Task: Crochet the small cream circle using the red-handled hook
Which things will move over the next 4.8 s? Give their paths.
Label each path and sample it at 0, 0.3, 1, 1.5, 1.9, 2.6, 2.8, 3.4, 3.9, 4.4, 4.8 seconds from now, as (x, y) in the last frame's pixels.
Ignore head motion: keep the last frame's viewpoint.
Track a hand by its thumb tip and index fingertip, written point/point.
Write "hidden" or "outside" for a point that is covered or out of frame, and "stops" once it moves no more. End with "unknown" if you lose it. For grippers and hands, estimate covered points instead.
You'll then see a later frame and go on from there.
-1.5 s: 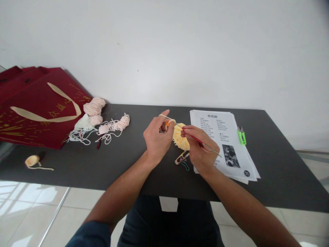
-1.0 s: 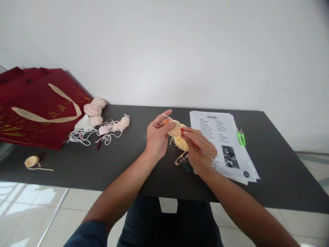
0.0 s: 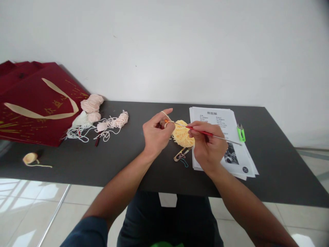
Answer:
red-handled crochet hook: (204, 132) (209, 127) (193, 134) (197, 126) (201, 119) (201, 119) (205, 119) (201, 130) (189, 137) (199, 123) (205, 131)
left hand: (171, 123)/(172, 109) (175, 125)/(176, 112) (171, 116)/(163, 104) (170, 118)/(167, 104) (174, 121)/(171, 108) (174, 124)/(172, 106) (175, 124)/(171, 106) (172, 121)/(166, 107) (173, 117)/(165, 108) (177, 121)/(172, 107) (173, 123)/(170, 106)
right hand: (193, 130)/(193, 129) (197, 125)/(202, 126) (183, 133)/(182, 126) (195, 122)/(192, 124) (203, 112)/(196, 121) (197, 119)/(202, 118) (199, 119)/(205, 118) (192, 127)/(197, 126) (181, 136)/(180, 130) (193, 123)/(196, 121) (194, 129)/(195, 128)

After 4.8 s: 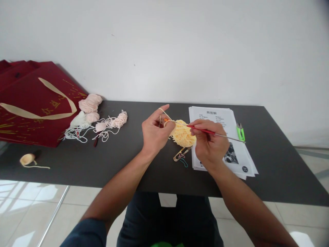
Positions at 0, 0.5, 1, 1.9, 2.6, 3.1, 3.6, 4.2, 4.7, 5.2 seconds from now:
red-handled crochet hook: (205, 130) (199, 120) (196, 121) (196, 123) (204, 124) (197, 120) (192, 122) (201, 123) (204, 125) (197, 138)
left hand: (173, 123)/(170, 106) (177, 123)/(175, 110) (177, 121)/(173, 107) (177, 122)/(173, 106) (172, 125)/(174, 108) (178, 125)/(177, 117) (179, 124)/(175, 108) (175, 124)/(172, 108) (174, 123)/(171, 108) (173, 118)/(166, 108)
right hand: (193, 128)/(195, 127) (197, 118)/(199, 119) (192, 120)/(194, 119) (192, 122)/(194, 122) (198, 124)/(201, 123) (197, 118)/(197, 120) (192, 119)/(191, 121) (198, 120)/(200, 123) (198, 122)/(201, 124) (187, 133)/(186, 131)

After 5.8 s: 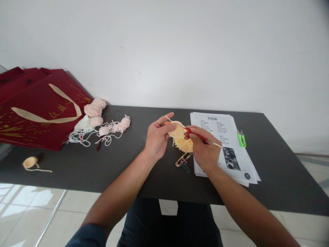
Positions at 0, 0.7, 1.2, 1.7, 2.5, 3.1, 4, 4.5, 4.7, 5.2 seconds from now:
red-handled crochet hook: (198, 136) (209, 134) (204, 127) (201, 126) (208, 128) (204, 127) (207, 131) (203, 127) (208, 129) (207, 133)
left hand: (178, 125)/(174, 113) (176, 129)/(175, 115) (178, 129)/(178, 118) (178, 128)/(178, 120) (177, 127)/(176, 120) (177, 128)/(176, 118) (176, 128)/(175, 118) (177, 129)/(173, 111) stops
right hand: (189, 134)/(191, 131) (198, 132)/(202, 132) (201, 125)/(203, 126) (198, 123)/(200, 127) (203, 127)/(206, 127) (201, 125)/(204, 127) (199, 132)/(204, 129) (201, 127)/(204, 127) (203, 128)/(206, 128) (198, 132)/(201, 131)

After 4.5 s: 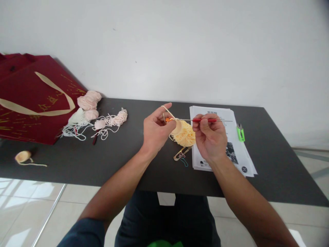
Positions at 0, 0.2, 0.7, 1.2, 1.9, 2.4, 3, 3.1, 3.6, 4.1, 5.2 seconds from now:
red-handled crochet hook: (204, 120) (209, 122) (208, 126) (195, 138) (208, 124) (213, 126) (198, 119) (198, 120) (192, 137) (200, 122) (207, 124)
small cream crochet circle with orange marker: (175, 127) (175, 127) (175, 126) (175, 122) (175, 128) (172, 129) (174, 126) (174, 126) (173, 124) (173, 127) (167, 128)
left hand: (176, 122)/(172, 104) (176, 122)/(172, 104) (175, 121)/(171, 105) (176, 115)/(166, 103) (177, 123)/(173, 106) (175, 123)/(175, 106) (178, 121)/(175, 107) (178, 119)/(174, 106) (178, 116)/(172, 104) (181, 121)/(177, 107) (174, 126)/(181, 113)
right hand: (202, 120)/(205, 120) (204, 121)/(207, 121) (198, 125)/(202, 124) (184, 135)/(183, 130) (197, 123)/(202, 124) (202, 124)/(208, 124) (196, 117)/(197, 119) (196, 117)/(197, 118) (182, 135)/(183, 129) (196, 121)/(198, 119) (202, 124)/(205, 124)

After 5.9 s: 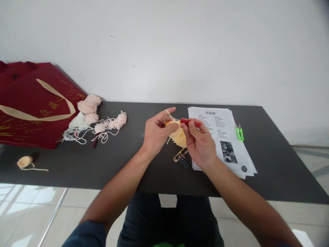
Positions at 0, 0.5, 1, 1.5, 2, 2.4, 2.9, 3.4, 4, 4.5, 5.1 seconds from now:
red-handled crochet hook: (191, 123) (191, 123) (192, 123) (192, 123) (195, 127) (200, 122) (192, 123) (194, 126) stops
small cream crochet circle with orange marker: (174, 129) (175, 130) (175, 131) (178, 130) (181, 130) (185, 127) (180, 128) (181, 131) stops
left hand: (180, 124)/(175, 108) (180, 125)/(174, 108) (179, 126)/(176, 109) (181, 127)/(180, 115) (185, 128)/(182, 115) (184, 123)/(183, 111) (179, 124)/(177, 114) (176, 129)/(182, 116) (176, 129)/(181, 121) (176, 132)/(185, 125) (174, 132)/(185, 128)
right hand: (189, 121)/(190, 121) (189, 121)/(189, 122) (190, 121)/(191, 121) (189, 122)/(190, 121) (185, 126)/(191, 124) (188, 120)/(192, 117) (180, 122)/(183, 120) (180, 123)/(185, 122) (180, 125)/(185, 123) (179, 127)/(184, 126) (179, 126)/(183, 126)

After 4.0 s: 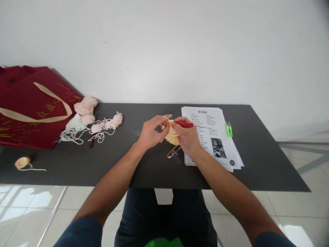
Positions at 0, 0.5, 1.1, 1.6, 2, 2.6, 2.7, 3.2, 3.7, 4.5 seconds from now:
red-handled crochet hook: (184, 124) (183, 126) (183, 126) (182, 126) (182, 127) (179, 127) (179, 128) (181, 126) (181, 129) (179, 133)
left hand: (168, 127)/(173, 120) (168, 130)/(176, 124) (167, 130)/(176, 126) (165, 125)/(170, 118) (166, 126)/(168, 118) (166, 125)/(165, 116) (166, 125)/(166, 116) (167, 126)/(167, 115) (167, 128)/(170, 118) (169, 132)/(170, 121)
right hand: (172, 123)/(177, 122) (171, 125)/(175, 125) (170, 125)/(175, 124) (169, 124)/(173, 123) (170, 123)/(174, 123) (170, 125)/(173, 122) (169, 125)/(173, 123) (170, 126)/(172, 122) (170, 127)/(171, 124) (170, 128)/(168, 128)

